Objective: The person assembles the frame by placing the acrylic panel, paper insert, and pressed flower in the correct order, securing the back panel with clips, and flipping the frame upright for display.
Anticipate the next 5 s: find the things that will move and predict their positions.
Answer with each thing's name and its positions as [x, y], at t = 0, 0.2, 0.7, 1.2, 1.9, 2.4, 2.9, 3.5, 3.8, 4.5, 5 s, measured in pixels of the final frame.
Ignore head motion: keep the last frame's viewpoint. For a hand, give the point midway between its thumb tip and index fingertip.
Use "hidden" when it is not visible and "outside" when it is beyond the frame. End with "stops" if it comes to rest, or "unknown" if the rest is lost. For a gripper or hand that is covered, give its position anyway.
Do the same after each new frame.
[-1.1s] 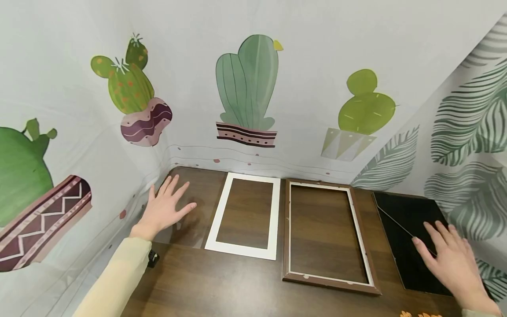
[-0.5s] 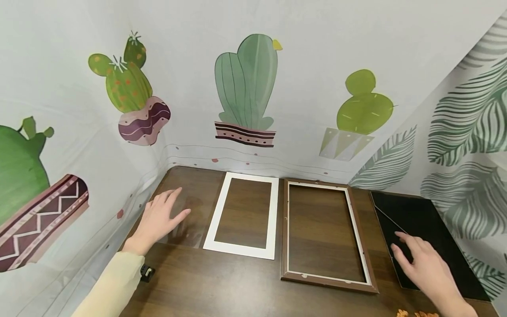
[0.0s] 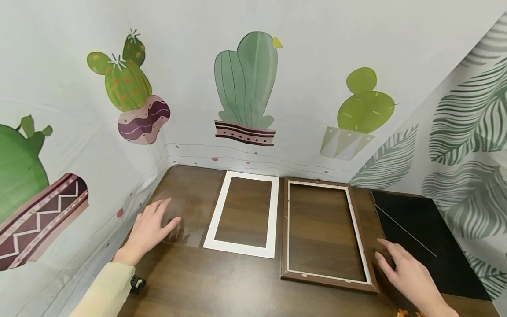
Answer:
clear acrylic panel: [181, 205] [181, 205] [181, 205] [181, 205] [181, 205] [181, 205] [182, 203] [181, 204] [181, 203] [181, 203] [201, 208]
left hand: [175, 209] [168, 210] [154, 217] [148, 221] [149, 231] [148, 232] [151, 233] [142, 226] [140, 225] [142, 221] [159, 221]
right hand: [378, 249] [373, 251] [368, 254] [368, 254] [368, 253] [368, 253] [367, 252] [367, 252] [367, 251] [368, 249] [356, 244]

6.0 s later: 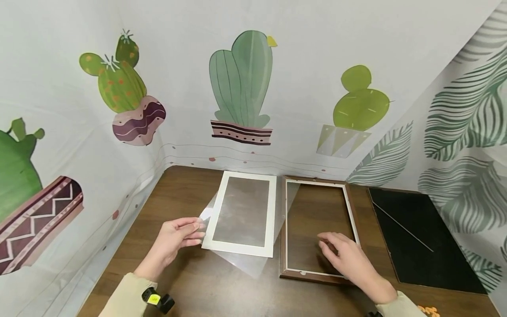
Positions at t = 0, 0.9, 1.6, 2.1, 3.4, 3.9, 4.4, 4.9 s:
clear acrylic panel: [248, 221] [288, 225] [306, 229] [316, 233] [322, 227] stops
left hand: [200, 224] [239, 226] [258, 241] [272, 239] [290, 234] stops
right hand: [320, 241] [321, 237] [339, 237] [352, 238] [364, 238] [362, 238] stops

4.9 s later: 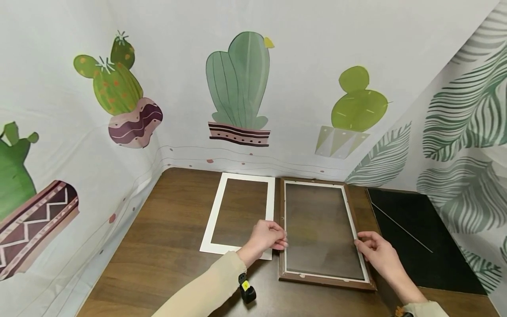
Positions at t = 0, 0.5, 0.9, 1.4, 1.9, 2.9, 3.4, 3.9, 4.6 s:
left hand: [289, 236] [288, 237] [288, 237] [287, 238] [288, 230] [290, 229] [285, 225] [251, 225] [212, 222]

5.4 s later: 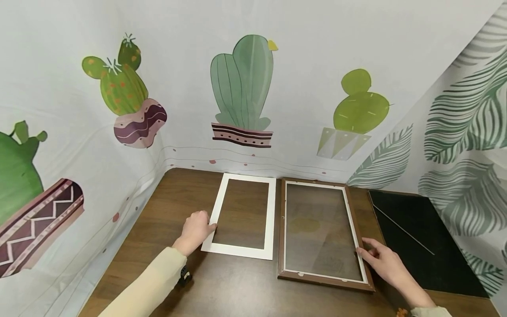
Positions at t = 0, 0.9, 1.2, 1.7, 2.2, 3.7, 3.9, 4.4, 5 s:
white paper mat insert: [242, 215] [241, 215] [240, 214] [238, 213] [238, 211] [298, 229] [302, 229] stops
brown wooden picture frame: [321, 231] [321, 231] [321, 231] [321, 231] [321, 231] [307, 233] stops
left hand: [211, 228] [210, 226] [209, 225] [207, 222] [205, 222] [264, 233] [269, 234] [274, 240] [273, 241]
right hand: [361, 245] [361, 245] [361, 246] [361, 245] [361, 245] [349, 247] stops

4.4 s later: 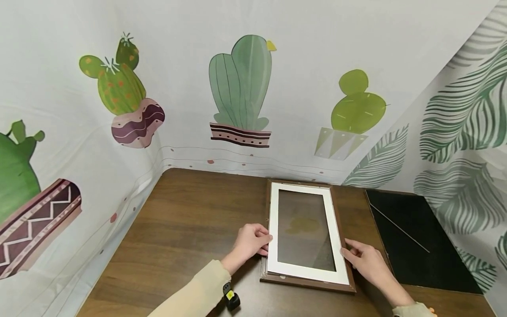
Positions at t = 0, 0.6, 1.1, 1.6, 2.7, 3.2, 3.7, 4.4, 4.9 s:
left hand: [273, 239] [272, 240] [270, 239] [268, 235] [268, 229] stops
right hand: [344, 246] [343, 246] [343, 247] [342, 247] [380, 275] [417, 307] [425, 314] unknown

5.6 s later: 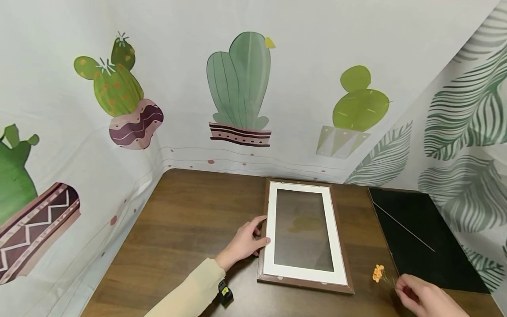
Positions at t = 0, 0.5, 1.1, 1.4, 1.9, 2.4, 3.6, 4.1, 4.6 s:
orange pressed flower sprig: [379, 273] [353, 240] [324, 211] [316, 210] [309, 212] [309, 215] [310, 215] [309, 218] [308, 222]
right hand: [402, 295] [373, 258] [341, 227] [331, 225] [324, 227] [325, 228] [326, 234] [327, 237] [327, 240]

